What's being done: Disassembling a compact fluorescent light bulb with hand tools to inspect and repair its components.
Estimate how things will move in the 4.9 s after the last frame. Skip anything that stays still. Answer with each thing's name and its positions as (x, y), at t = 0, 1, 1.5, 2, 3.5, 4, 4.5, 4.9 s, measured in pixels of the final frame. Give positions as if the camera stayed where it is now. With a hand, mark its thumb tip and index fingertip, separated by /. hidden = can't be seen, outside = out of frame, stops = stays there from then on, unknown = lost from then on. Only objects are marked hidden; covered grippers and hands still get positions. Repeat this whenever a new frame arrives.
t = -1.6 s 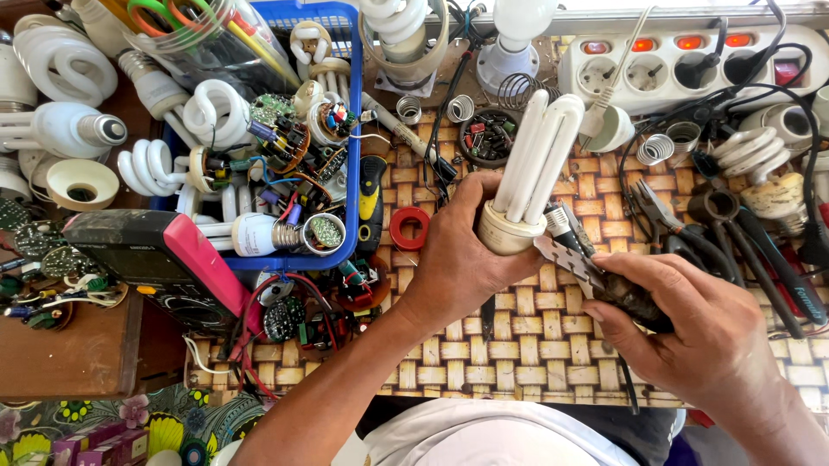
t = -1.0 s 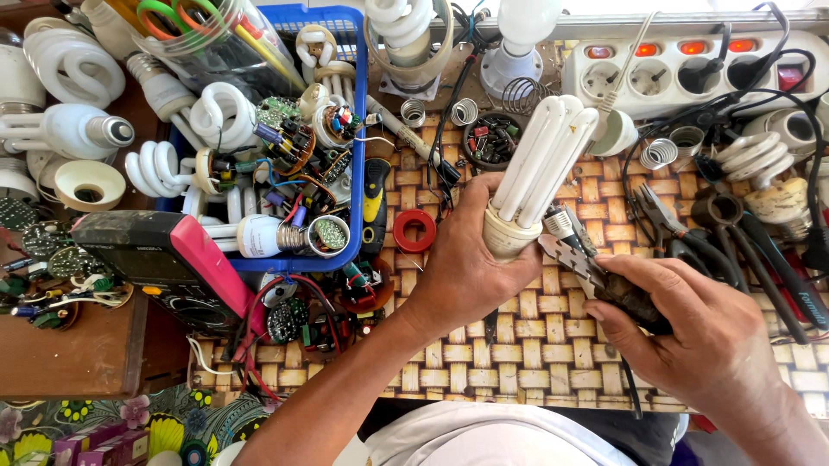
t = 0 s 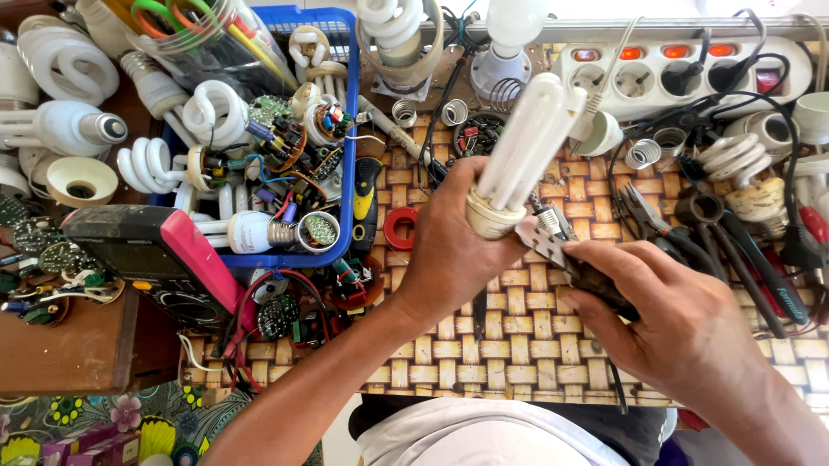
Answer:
U-tube compact fluorescent bulb: (521, 160) (521, 192) (520, 197) (521, 199) (522, 187) (524, 188) (533, 198) (529, 204)
notched flat-blade prying tool with dark handle: (579, 269) (556, 288) (551, 288) (546, 287) (576, 289) (570, 290) (559, 293) (550, 292)
left hand: (540, 223)/(506, 177) (508, 241)/(488, 196) (503, 242)/(479, 192) (498, 235)/(477, 188) (536, 248)/(502, 200) (532, 245)/(497, 204) (514, 238)/(498, 193) (502, 236)/(491, 186)
right hand: (569, 298)/(573, 247) (547, 309)/(551, 265) (542, 308)/(544, 266) (533, 303)/(539, 265) (564, 305)/(572, 268) (557, 313)/(566, 270) (547, 316)/(552, 272) (540, 311)/(539, 270)

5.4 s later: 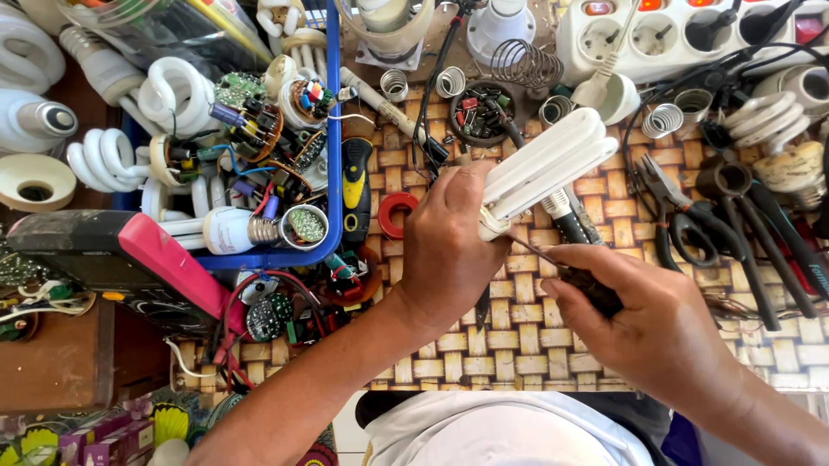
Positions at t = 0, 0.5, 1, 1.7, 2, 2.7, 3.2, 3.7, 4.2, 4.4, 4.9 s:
U-tube compact fluorescent bulb: (536, 179) (541, 162) (533, 163) (536, 174) (535, 173) (527, 150) (530, 152) (534, 158) stops
notched flat-blade prying tool with dark handle: (567, 272) (581, 266) (578, 270) (562, 270) (566, 266) (591, 261) stops
left hand: (517, 213)/(488, 162) (538, 222)/(507, 163) (543, 230)/(507, 185) (528, 217)/(492, 173) (509, 219)/(491, 169) (546, 235)/(520, 179) (553, 233)/(529, 177) (551, 233)/(533, 179) (553, 230)/(536, 180) (552, 230)/(535, 181) (550, 234)/(533, 186)
right hand: (550, 294)/(550, 254) (572, 288)/(573, 238) (568, 291)/(570, 240) (553, 285)/(552, 244) (555, 283)/(549, 240) (578, 279)/(580, 232) (572, 285)/(578, 236) stops

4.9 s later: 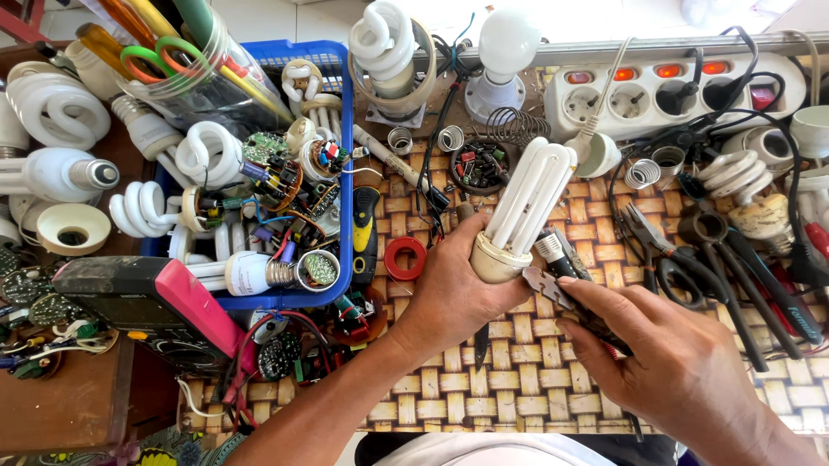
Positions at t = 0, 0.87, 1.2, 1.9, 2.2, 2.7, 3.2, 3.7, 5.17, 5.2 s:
U-tube compact fluorescent bulb: (522, 212) (533, 229) (528, 226) (521, 219) (523, 223) stops
notched flat-blade prying tool with dark handle: (578, 308) (554, 315) (554, 311) (558, 303) (560, 306) (561, 307) (558, 303) (565, 304) (562, 314) (562, 313)
left hand: (540, 278)/(523, 234) (513, 273)/(493, 220) (510, 270)/(485, 222) (512, 265)/(482, 219) (512, 264)/(484, 217) (510, 265)/(483, 219) (507, 267)/(482, 222) (512, 272)/(491, 214) (520, 267)/(498, 226) (519, 269)/(498, 226)
right hand: (565, 329)/(569, 282) (548, 331)/(546, 292) (546, 331)/(541, 291) (546, 326)/(542, 286) (547, 324)/(542, 286) (547, 324)/(545, 289) (547, 322)/(543, 290) (555, 324)/(550, 284) (552, 334)/(552, 289) (552, 334)/(552, 289)

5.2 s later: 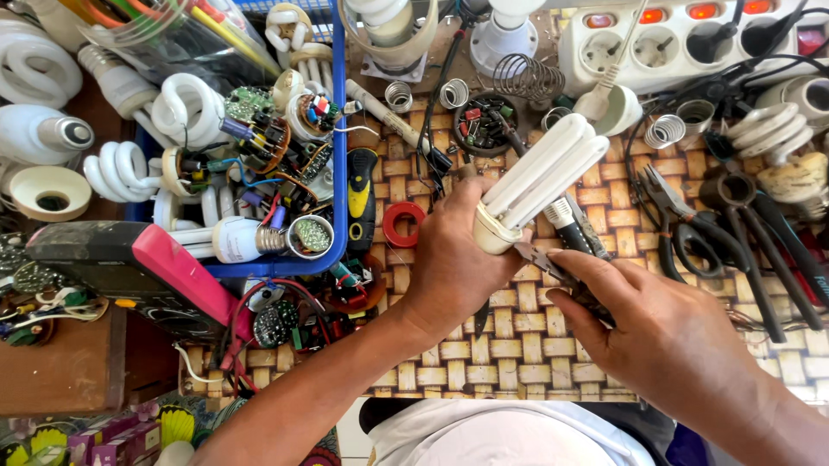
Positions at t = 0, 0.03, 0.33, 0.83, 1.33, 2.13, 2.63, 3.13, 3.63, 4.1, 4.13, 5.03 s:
U-tube compact fluorescent bulb: (532, 186) (533, 186) (535, 192) (533, 192) (523, 184) (531, 160) (488, 154) (469, 153) (479, 158) (469, 152) (470, 149) (467, 139)
notched flat-blade prying tool with dark handle: (567, 281) (567, 281) (567, 282) (558, 276) (555, 268) (583, 247) (561, 230) (537, 217) (538, 227) (532, 222) (534, 219) (543, 216)
left hand: (524, 232)/(501, 187) (523, 234)/(501, 187) (518, 235)/(497, 187) (511, 233)/(492, 187) (512, 220)/(482, 180) (522, 234)/(499, 170) (507, 228)/(496, 178) (487, 223)/(468, 179) (489, 223)/(472, 185) (487, 216)/(467, 181) (488, 218)/(468, 179) (452, 160)/(475, 155)
right hand: (556, 302)/(558, 255) (555, 302)/(557, 255) (554, 303)/(554, 256) (549, 299)/(545, 256) (544, 285)/(539, 250) (574, 264)/(566, 222) (563, 247)/(549, 204) (537, 227)/(531, 190) (539, 240)/(530, 205) (538, 232)/(525, 204) (537, 232)/(527, 203) (544, 235)/(534, 191)

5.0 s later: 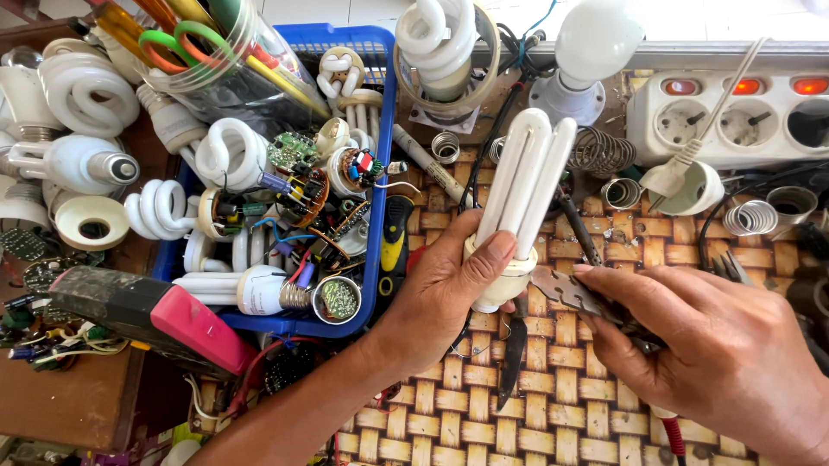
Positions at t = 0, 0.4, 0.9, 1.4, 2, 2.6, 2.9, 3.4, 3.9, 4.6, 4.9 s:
U-tube compact fluorescent bulb: (518, 214) (520, 215) (503, 232) (499, 240) stops
notched flat-blade prying tool with dark handle: (596, 304) (596, 305) (581, 328) (569, 335) (564, 334) (559, 334) (558, 331) (640, 297) (578, 319) (561, 329) (553, 326)
left hand: (500, 239)/(524, 228) (513, 252)/(518, 244) (531, 278)/(517, 262) (526, 272)/(518, 272) (532, 275)/(509, 275) (527, 266)/(507, 259) (528, 267)/(510, 261) (507, 259)/(503, 247) (496, 244)/(505, 238) (517, 267)/(506, 257) (515, 264)/(495, 258)
right hand: (595, 325)/(588, 274) (593, 322)/(585, 274) (578, 344)/(568, 296) (571, 349)/(563, 301) (563, 351)/(557, 310) (555, 344)/(547, 308) (557, 340)/(559, 304) (610, 335)/(615, 271) (567, 348)/(573, 297) (557, 350)/(563, 304) (550, 343)/(555, 310)

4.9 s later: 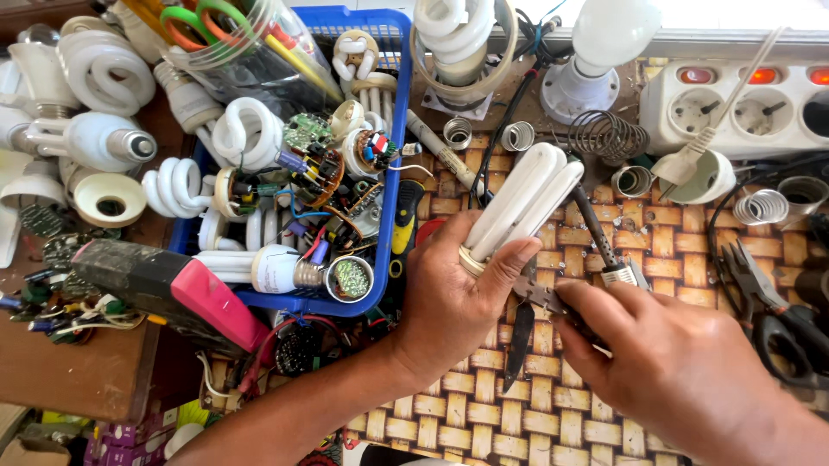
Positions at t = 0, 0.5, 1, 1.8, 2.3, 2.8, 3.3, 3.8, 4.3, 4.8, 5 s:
U-tube compact fluorescent bulb: (513, 217) (506, 197) (509, 204) (512, 195) (518, 199) (517, 212) (511, 233) (471, 225) (454, 259) (462, 263) (467, 272)
notched flat-blade prying tool with dark handle: (563, 308) (577, 300) (600, 291) (604, 291) (602, 300) (595, 309) (583, 325) (567, 281) (530, 269) (570, 254) (726, 254)
slim knife with dark pointed blade: (523, 313) (523, 313) (523, 313) (523, 313) (523, 313) (523, 313) (523, 313) (523, 313) (522, 315) (584, 350) (758, 378)
left hand: (530, 242)/(509, 238) (536, 239)/(510, 227) (503, 220)/(518, 218) (528, 271)/(527, 219) (546, 278)/(534, 219) (541, 290)/(524, 234) (531, 306)/(507, 255) (508, 289)/(472, 249) (512, 310)/(464, 254) (507, 316)/(471, 270) (512, 323)/(477, 278)
right hand: (559, 324)/(566, 292) (564, 317)/(571, 280) (597, 323)/(605, 266) (599, 323)/(605, 269) (594, 322)/(602, 277) (591, 339)/(596, 288) (578, 356)/(583, 308) (555, 309)/(574, 270) (508, 285)/(542, 248) (557, 303)/(579, 258) (706, 289)/(739, 256)

